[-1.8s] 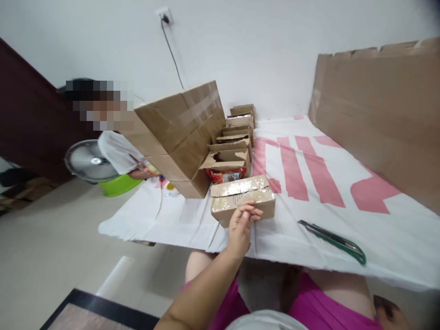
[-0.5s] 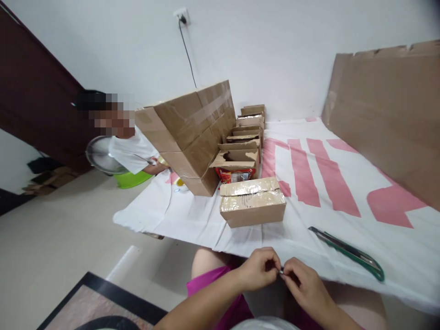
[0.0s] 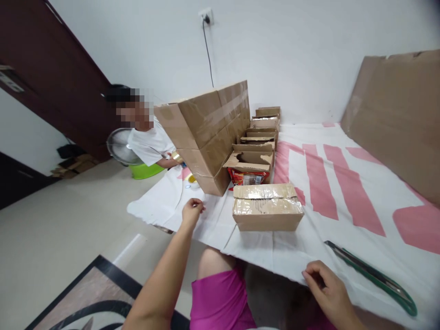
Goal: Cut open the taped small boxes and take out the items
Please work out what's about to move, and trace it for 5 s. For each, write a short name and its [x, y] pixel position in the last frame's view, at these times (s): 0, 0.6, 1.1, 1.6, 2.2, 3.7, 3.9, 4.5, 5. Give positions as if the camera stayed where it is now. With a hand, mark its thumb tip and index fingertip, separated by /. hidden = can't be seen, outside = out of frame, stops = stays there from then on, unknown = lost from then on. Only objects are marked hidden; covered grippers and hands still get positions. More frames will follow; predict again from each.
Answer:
small taped cardboard box: [267, 207] [267, 207] [272, 211] [303, 229] [297, 232] [322, 247] [325, 248] stops
green utility knife: [373, 277] [373, 277] [373, 277] [376, 271] [293, 221] [372, 262] [382, 269] outside [412, 259]
left hand: [205, 201]/[203, 201] [200, 186]/[197, 184] [252, 219]/[249, 204] [266, 224]/[267, 208] [264, 222]/[264, 205] [276, 224]/[280, 209] [278, 225]/[282, 210] [281, 225]/[283, 210] [281, 228]/[284, 211]
right hand: [305, 272]/[308, 279] [304, 277]/[306, 283] [326, 276]/[325, 277] [383, 275]/[384, 269] [321, 234]/[302, 222] [422, 285]/[385, 258] [427, 292]/[388, 261] outside [413, 260]/[398, 244]

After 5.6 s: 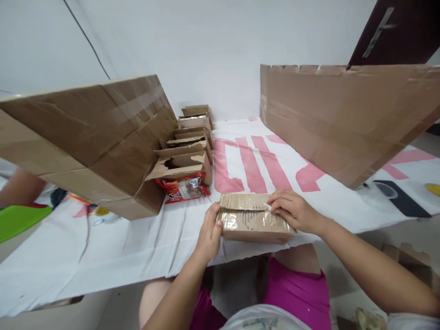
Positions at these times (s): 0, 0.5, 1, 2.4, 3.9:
left hand: [220, 220]/[223, 204] [222, 222]/[225, 211] [224, 228]/[227, 217] [215, 253]/[220, 253] [236, 253]/[240, 253]
right hand: [276, 209]/[271, 214] [304, 201]/[304, 196] [294, 220]/[292, 213] [343, 225]/[343, 221] [339, 202]/[337, 198]

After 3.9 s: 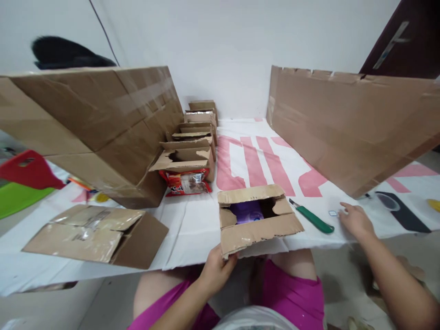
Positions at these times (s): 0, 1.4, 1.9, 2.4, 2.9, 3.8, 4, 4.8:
small taped cardboard box: [258, 221] hidden [250, 232] [197, 196] [196, 197] [185, 198] [185, 198] hidden
purple tissue pack: [247, 213] [250, 220] [252, 217] [267, 221] [264, 213] [256, 200] stops
right hand: [340, 209]/[338, 205] [252, 220]/[250, 207] [264, 221]/[264, 203] [281, 220]/[285, 212] [277, 210]/[276, 203] [265, 194]/[265, 191] stops

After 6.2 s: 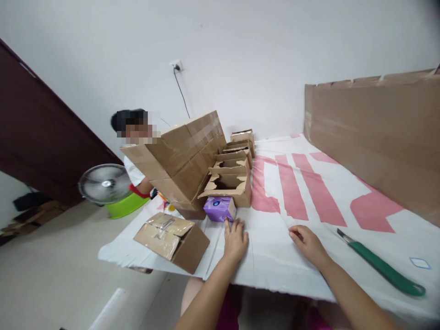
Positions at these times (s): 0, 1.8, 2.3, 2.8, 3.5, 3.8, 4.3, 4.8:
green utility knife: [382, 265] [382, 265] [382, 265] [382, 265] [382, 265] [382, 265] [358, 248] [321, 209]
small taped cardboard box: [172, 241] [267, 245] [271, 247] [270, 248] [264, 249] [255, 252] [241, 246] [230, 245]
left hand: [243, 233]/[243, 224] [240, 234]/[243, 224] [243, 232]/[244, 224] [244, 232]/[244, 223] [245, 228]/[245, 216] [242, 227]/[245, 220] [237, 231]/[242, 218] [227, 225]/[230, 234]
right hand: [290, 232]/[289, 232] outside/[435, 274] unknown

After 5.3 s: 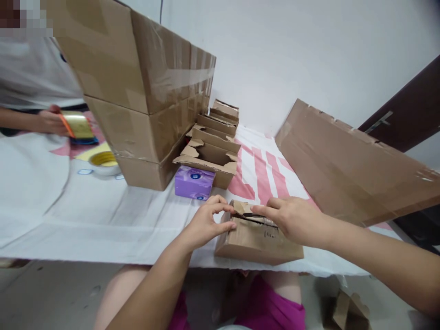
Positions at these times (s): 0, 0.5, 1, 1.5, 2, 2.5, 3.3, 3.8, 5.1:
green utility knife: [254, 216] [267, 220] [272, 224] [286, 225] [303, 227] [307, 224] [311, 252] stops
right hand: [275, 217]/[252, 209] [291, 228]/[268, 220] [295, 228]/[273, 222] [302, 228]/[283, 224] [313, 230]/[296, 223] [306, 225]/[300, 218] [272, 210]/[262, 202] [277, 218]/[270, 220] [327, 261]/[327, 259]

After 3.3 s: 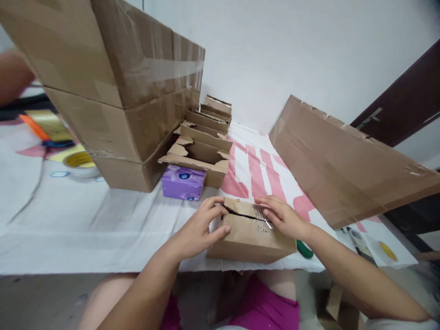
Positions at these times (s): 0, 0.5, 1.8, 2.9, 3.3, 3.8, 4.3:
small taped cardboard box: [252, 232] [251, 232] [255, 233] [254, 248] [256, 243] [254, 248] [255, 244]
left hand: [227, 226]/[228, 221] [228, 227]/[228, 221] [227, 225]/[227, 220] [214, 217]/[210, 221] [239, 260]/[244, 237] [236, 259]/[236, 218] [236, 249]/[235, 199]
right hand: [264, 210]/[254, 202] [269, 217]/[263, 220] [321, 257]/[320, 255] [293, 255]/[292, 237] [280, 252]/[268, 247] [253, 249]/[240, 224] [252, 248]/[240, 219]

